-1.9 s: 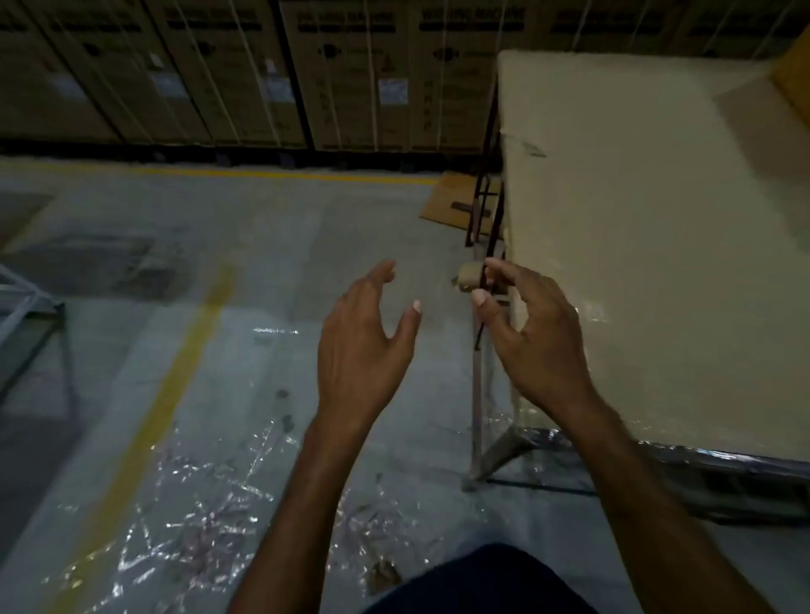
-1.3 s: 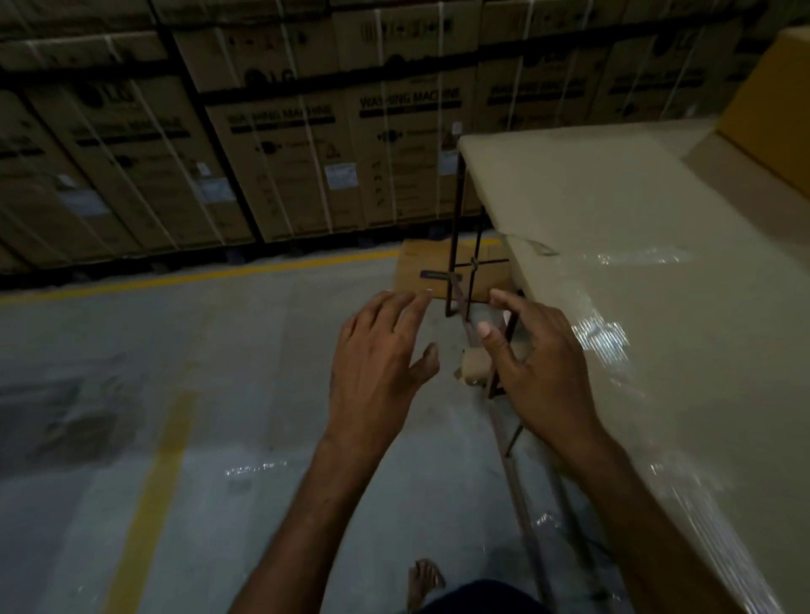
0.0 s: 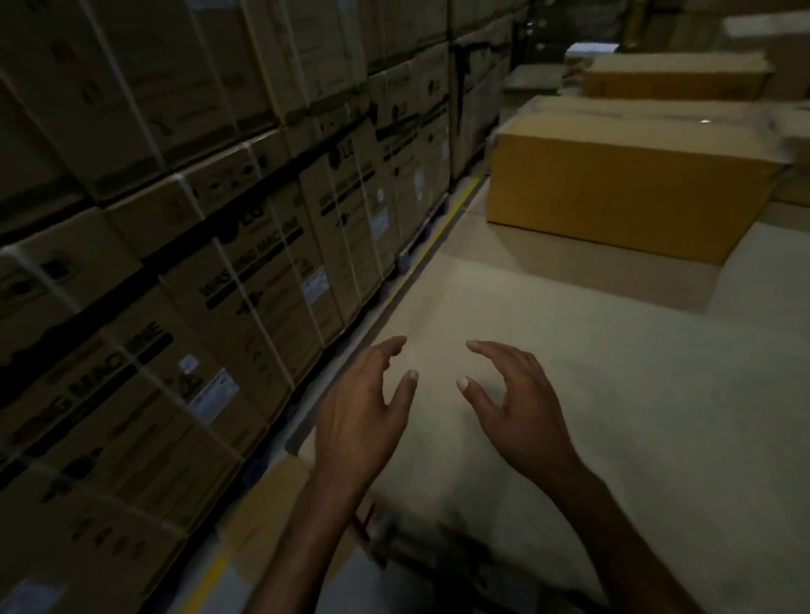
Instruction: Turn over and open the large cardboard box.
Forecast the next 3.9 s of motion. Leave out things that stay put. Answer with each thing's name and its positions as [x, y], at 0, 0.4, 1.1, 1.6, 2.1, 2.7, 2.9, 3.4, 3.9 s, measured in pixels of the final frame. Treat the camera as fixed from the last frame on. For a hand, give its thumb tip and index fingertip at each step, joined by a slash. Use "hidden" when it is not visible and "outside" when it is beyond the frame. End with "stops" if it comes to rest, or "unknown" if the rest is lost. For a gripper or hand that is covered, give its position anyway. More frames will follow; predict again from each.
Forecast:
large brown cardboard box with Crompton tape: [633, 177] [633, 177] [633, 177] [633, 177] [596, 166] [586, 195] [588, 200] [586, 218] [504, 256]
left hand: [415, 367]/[405, 331] [417, 277]/[422, 255] [416, 229]/[426, 213] [507, 99]/[505, 90] [539, 96]/[532, 96] [523, 101]/[518, 117] [524, 101]/[533, 125] unknown
right hand: [463, 372]/[468, 337] [441, 286]/[455, 266] [426, 240]/[449, 224] [505, 124]/[541, 132] [523, 127]/[569, 151] [562, 147]/[591, 170] [558, 153]/[579, 184] [563, 172]/[577, 196] [496, 235]/[560, 248]

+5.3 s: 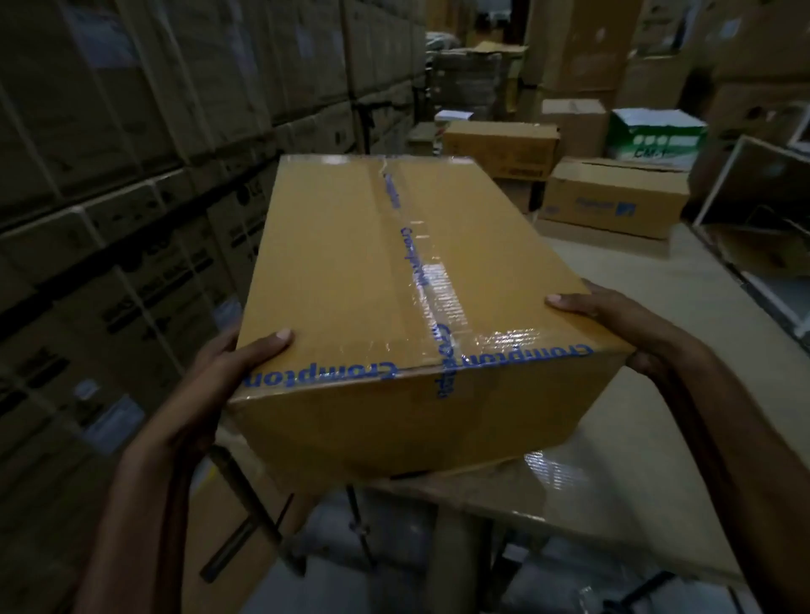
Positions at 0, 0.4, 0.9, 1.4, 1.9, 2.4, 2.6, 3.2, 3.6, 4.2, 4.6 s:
large brown cardboard box with Crompton tape: [415, 317] [594, 261] outside outside outside outside outside outside [760, 199] [797, 193] outside
left hand: [297, 340]/[293, 320] [601, 355]/[461, 296] outside outside outside outside outside outside outside outside outside
right hand: [546, 305]/[540, 291] [694, 267]/[653, 242] outside outside outside outside outside [758, 193]/[741, 143] [732, 191]/[687, 169] [805, 13]/[729, 61] outside/[742, 54]

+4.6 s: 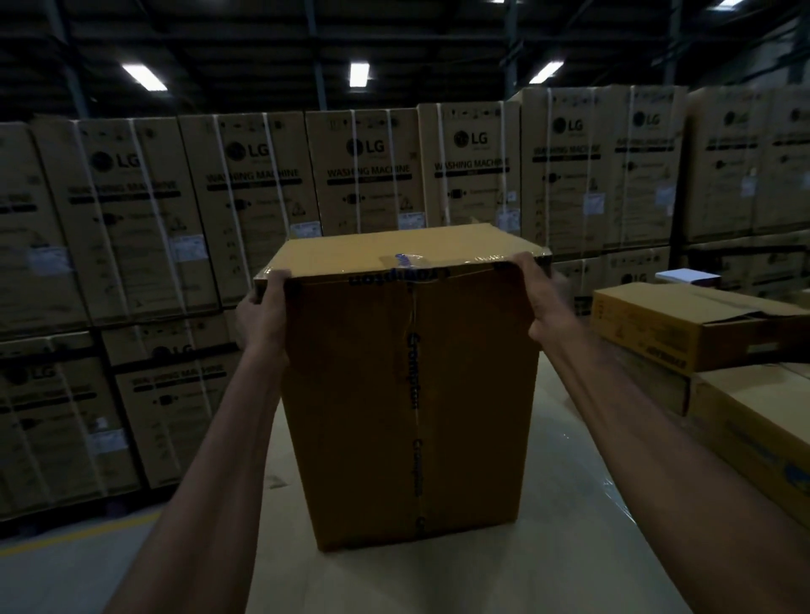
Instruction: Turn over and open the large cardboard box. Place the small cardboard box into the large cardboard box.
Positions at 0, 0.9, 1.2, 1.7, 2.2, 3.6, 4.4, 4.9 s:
large brown cardboard box with Crompton tape: [410, 380] [432, 447] [432, 469] [423, 485] [421, 487] [404, 471] [414, 470] [423, 472]
left hand: [288, 266]/[284, 283] [303, 400]/[304, 423] [311, 449]/[293, 465] [313, 487]/[288, 473] [371, 476]/[340, 437] [229, 492]/[209, 484] [476, 397]/[487, 382] [517, 442]/[531, 427]
right hand: [506, 251]/[520, 264] [518, 373]/[545, 371] [537, 410]/[553, 412] [534, 471]/[529, 443] [466, 453]/[479, 418] [279, 480]/[271, 462] [495, 413]/[490, 371] [534, 430]/[532, 416]

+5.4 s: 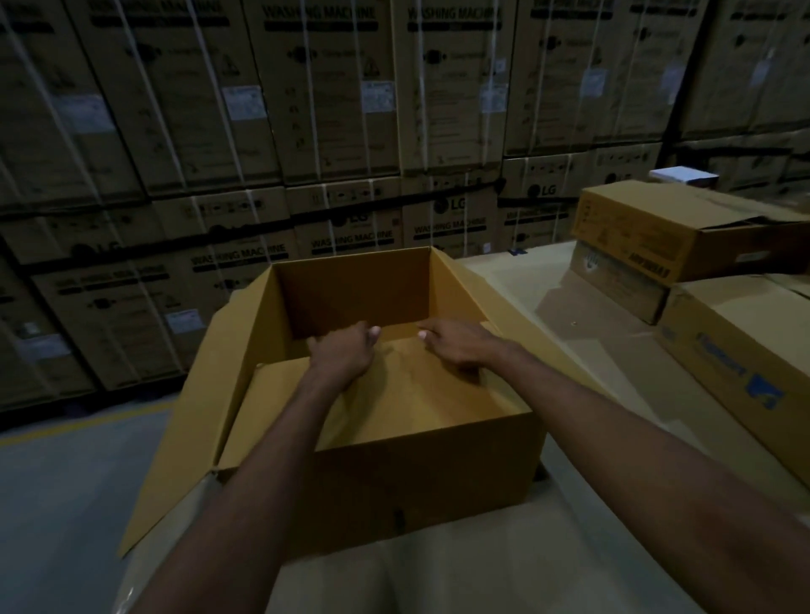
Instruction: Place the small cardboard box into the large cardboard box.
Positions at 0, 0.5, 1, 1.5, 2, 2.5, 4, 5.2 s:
large brown cardboard box with Crompton tape: [377, 399] [369, 418] [334, 485] [336, 515] [368, 395] [366, 377] [386, 471] [293, 427]
left hand: [375, 330]/[366, 333] [350, 255]/[338, 267] [331, 503]/[358, 419] [303, 579]/[292, 575] [331, 289]/[323, 282] [291, 272]/[269, 285] [227, 423]/[212, 395] [681, 427]/[648, 393]
right hand: [422, 332]/[423, 330] [429, 240]/[444, 268] [428, 504]/[395, 458] [431, 566]/[436, 553] [389, 287]/[396, 283] [420, 264]/[434, 275] [508, 383]/[507, 338] [713, 413]/[697, 401]

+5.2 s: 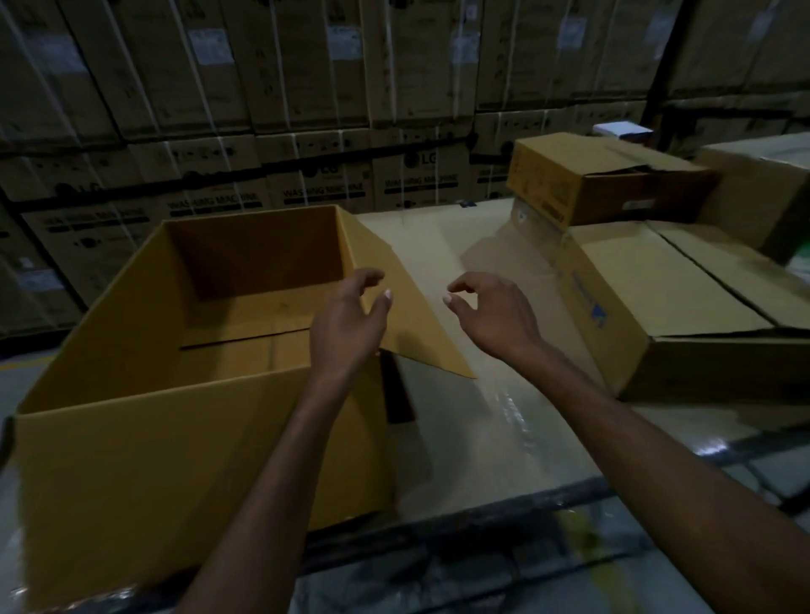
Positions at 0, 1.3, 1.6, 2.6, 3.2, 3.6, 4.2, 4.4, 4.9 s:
small flat cardboard box with blue logo: [677, 310] [677, 310] [641, 321] [570, 148] [331, 92] [212, 196] [247, 317] [251, 322] [234, 319]
left hand: [390, 290]/[382, 270] [675, 299]/[649, 287] [658, 299]/[598, 284] [524, 208]/[488, 162] [237, 131]/[193, 91] [61, 185]/[50, 167] [157, 301]/[152, 296] [177, 347]/[174, 321] [194, 327]/[202, 308]
right hand: [448, 293]/[449, 289] [780, 291]/outside [775, 284]/outside [722, 180]/[795, 154] [448, 112]/[479, 79] [264, 160]/[303, 140] [282, 282]/[316, 270] [287, 321]/[317, 302] [231, 318]/[245, 321]

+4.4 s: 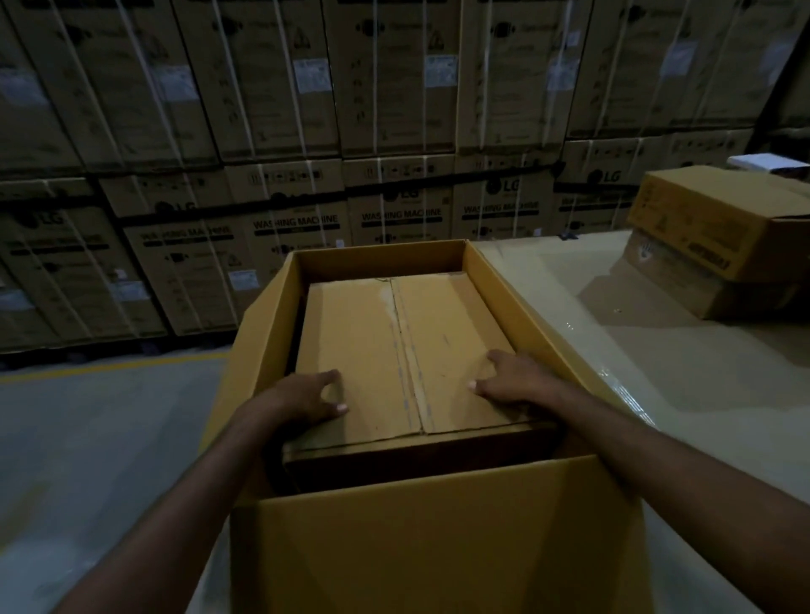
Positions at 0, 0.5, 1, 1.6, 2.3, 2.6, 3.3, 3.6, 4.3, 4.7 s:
small flat cardboard box with blue logo: [408, 373] [403, 373] [391, 368] [379, 374] [392, 371] [410, 369] [421, 364] [415, 368] [398, 372] [406, 373]
left hand: [349, 405]/[334, 370] [381, 388]/[375, 361] [319, 299]/[322, 318] [201, 313]/[218, 301] [386, 365]/[396, 368] [466, 305]/[478, 285] [519, 371]/[516, 333] [384, 360]/[379, 337] [340, 327]/[333, 339] [347, 352]/[356, 363]
right hand: [467, 381]/[488, 357] [403, 373]/[412, 375] [372, 336]/[373, 327] [232, 355]/[232, 341] [405, 390]/[415, 359] [476, 315]/[476, 314] [525, 343]/[527, 318] [464, 359]/[458, 353] [394, 327]/[389, 336] [449, 353]/[447, 367]

